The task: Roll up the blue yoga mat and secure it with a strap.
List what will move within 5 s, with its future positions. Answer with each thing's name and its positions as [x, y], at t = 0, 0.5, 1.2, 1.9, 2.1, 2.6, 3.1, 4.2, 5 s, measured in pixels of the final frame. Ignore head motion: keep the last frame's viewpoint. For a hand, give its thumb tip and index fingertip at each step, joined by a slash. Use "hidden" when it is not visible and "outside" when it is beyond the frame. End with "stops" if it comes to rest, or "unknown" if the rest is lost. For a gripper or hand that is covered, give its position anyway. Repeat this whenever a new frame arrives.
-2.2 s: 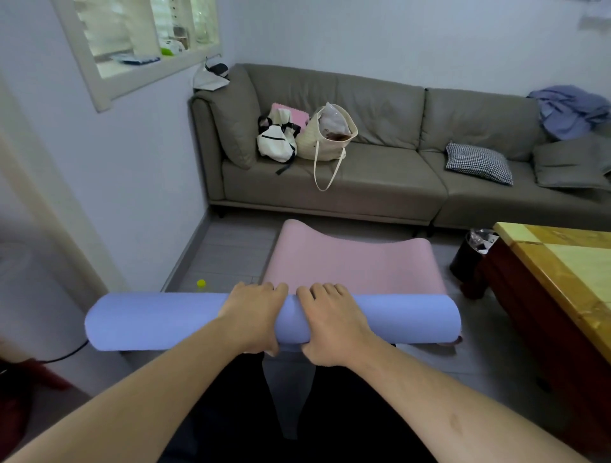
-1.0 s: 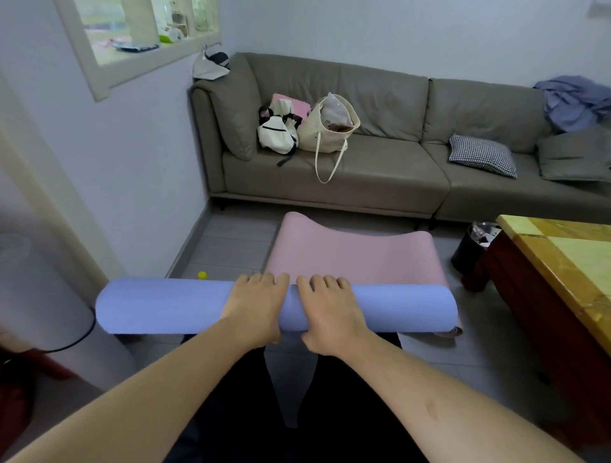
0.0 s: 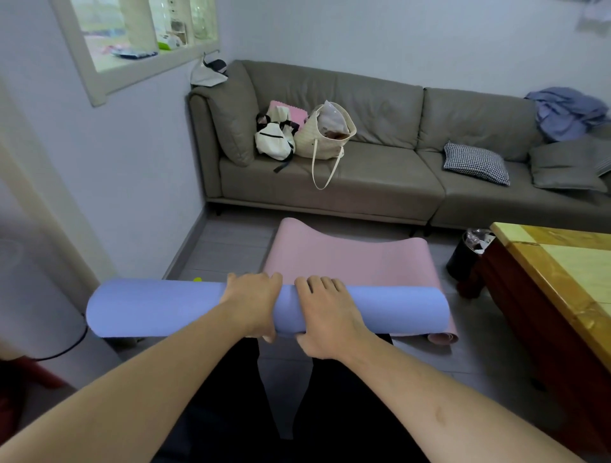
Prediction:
left hand: [267, 332]/[271, 291] [267, 346]/[267, 306] [263, 341]/[271, 297] [265, 338]/[272, 293] [267, 343]/[272, 296] [270, 333]/[280, 287] [269, 336]/[275, 292] [274, 351]/[271, 310] [265, 328]/[276, 287]
right hand: [309, 333]/[304, 295] [297, 344]/[298, 295] [313, 348]/[304, 298] [306, 338]/[301, 293] [302, 340]/[300, 288] [302, 341]/[296, 291] [306, 340]/[297, 294] [305, 347]/[299, 304] [301, 330]/[300, 292]

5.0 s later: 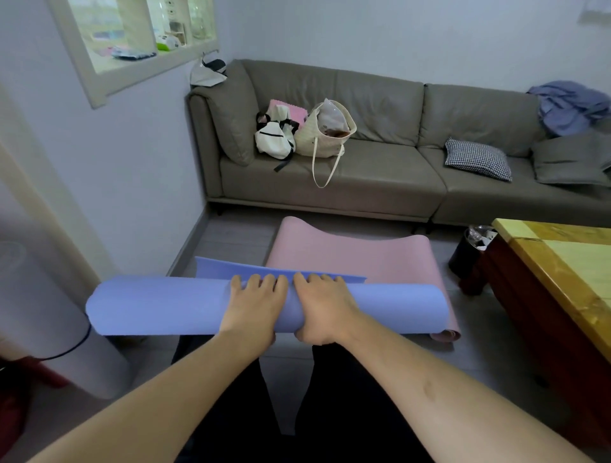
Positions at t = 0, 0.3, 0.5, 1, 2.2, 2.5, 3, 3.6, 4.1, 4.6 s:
blue yoga mat: [287, 306] [286, 302] [289, 302] [288, 305] [289, 303] [288, 299] [288, 301] [287, 303] [290, 299] [290, 294]
left hand: [265, 327]/[276, 286] [268, 327]/[276, 279] [264, 320]/[274, 279] [263, 330]/[273, 292] [268, 326]/[273, 284] [267, 323]/[273, 280] [267, 327]/[272, 285] [272, 339]/[273, 296] [270, 333]/[275, 284] [263, 327]/[276, 274]
right hand: [301, 328]/[300, 291] [316, 332]/[305, 284] [318, 330]/[307, 288] [320, 327]/[309, 293] [306, 332]/[305, 290] [313, 327]/[307, 285] [314, 324]/[308, 290] [312, 334]/[306, 291] [304, 333]/[302, 286] [312, 323]/[304, 283]

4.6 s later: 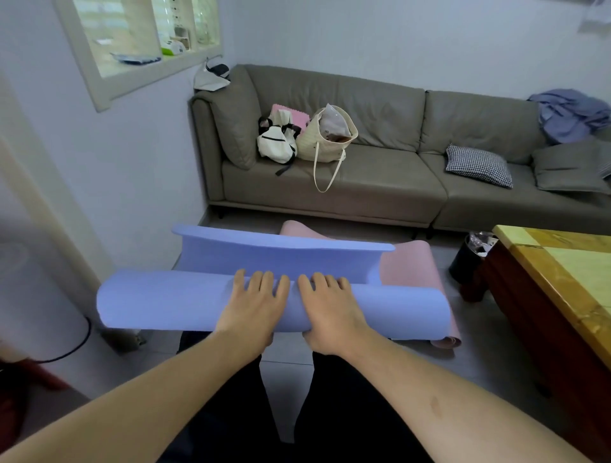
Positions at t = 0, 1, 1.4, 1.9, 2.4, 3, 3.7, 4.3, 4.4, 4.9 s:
left hand: [262, 331]/[277, 279] [266, 329]/[275, 280] [269, 339]/[271, 297] [270, 336]/[276, 287] [267, 326]/[277, 279] [278, 344]/[277, 290] [279, 338]/[280, 279] [278, 329]/[281, 279] [277, 332]/[282, 271] [276, 335]/[277, 292]
right hand: [312, 328]/[305, 288] [307, 337]/[303, 293] [313, 338]/[307, 297] [309, 342]/[303, 281] [312, 336]/[306, 283] [311, 333]/[305, 296] [314, 337]/[304, 283] [314, 330]/[306, 285] [313, 330]/[306, 293] [305, 346]/[303, 276]

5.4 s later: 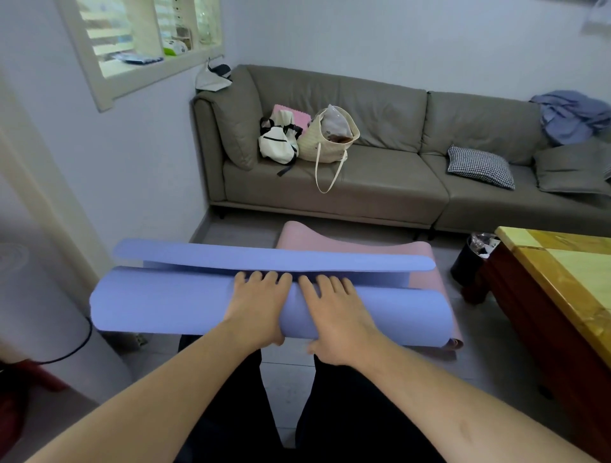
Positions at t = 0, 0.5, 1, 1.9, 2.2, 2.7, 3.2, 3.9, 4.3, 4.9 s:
blue yoga mat: [293, 301] [296, 307] [297, 302] [301, 294] [301, 295] [301, 297] [298, 299] [296, 298] [297, 297] [316, 260]
left hand: [277, 335]/[283, 284] [278, 335]/[285, 278] [275, 330]/[284, 273] [277, 317]/[291, 271] [272, 321]/[290, 270] [262, 324]/[284, 275] [258, 333]/[281, 285] [258, 336]/[272, 278] [272, 314]/[281, 271] [318, 292]/[306, 237]
right hand: [311, 344]/[306, 281] [313, 342]/[308, 297] [310, 338]/[305, 280] [317, 325]/[310, 271] [320, 335]/[314, 272] [301, 313]/[307, 278] [329, 270]/[322, 270] [325, 285]/[322, 284] [336, 334]/[323, 277] [328, 266]/[328, 237]

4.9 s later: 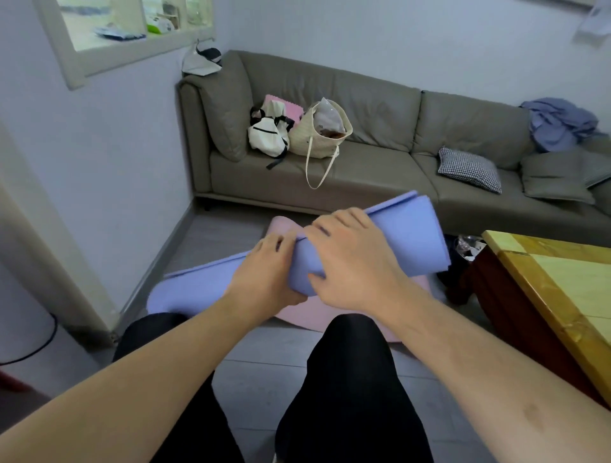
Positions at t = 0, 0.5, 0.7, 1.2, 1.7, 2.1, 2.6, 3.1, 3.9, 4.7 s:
blue yoga mat: [303, 263] [273, 261] [259, 258] [251, 269] [261, 274] [265, 268] [273, 264] [269, 275] [272, 285] [279, 284]
left hand: [304, 296]/[294, 236] [281, 307]/[259, 263] [272, 295]/[255, 257] [251, 232]/[258, 239] [249, 225]/[247, 238] [252, 223]/[250, 236] [285, 227]/[272, 232] [260, 254]/[256, 243] [265, 240]/[263, 241] [280, 232]/[272, 245]
right hand: [316, 270]/[317, 238] [280, 242]/[289, 181] [257, 257]/[259, 202] [252, 269]/[252, 227] [269, 232]/[267, 245] [275, 223]/[274, 237] [288, 217]/[283, 231] [278, 223]/[276, 240] [283, 233]/[280, 248] [293, 231]/[289, 246]

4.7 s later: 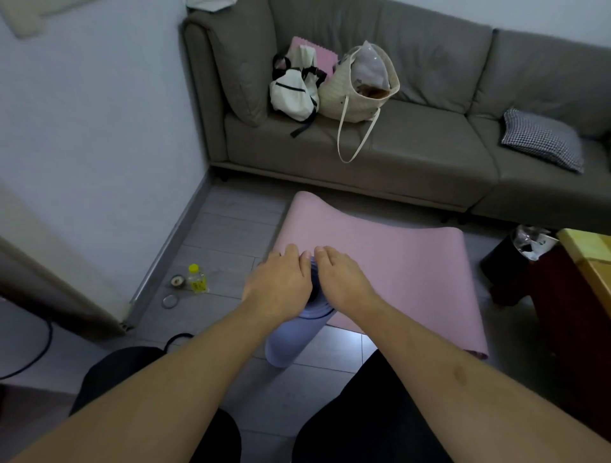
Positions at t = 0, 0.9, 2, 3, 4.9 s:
blue yoga mat: [301, 323] [294, 314] [299, 311] [280, 319] [334, 187]
left hand: [305, 252]/[294, 265] [271, 249]/[272, 263] [276, 261]/[281, 275] [262, 255]/[259, 272] [304, 258]/[263, 156]
right hand: [322, 248]/[316, 266] [324, 258]/[315, 270] [326, 256]/[321, 274] [277, 289]/[281, 278] [325, 105]/[378, 66]

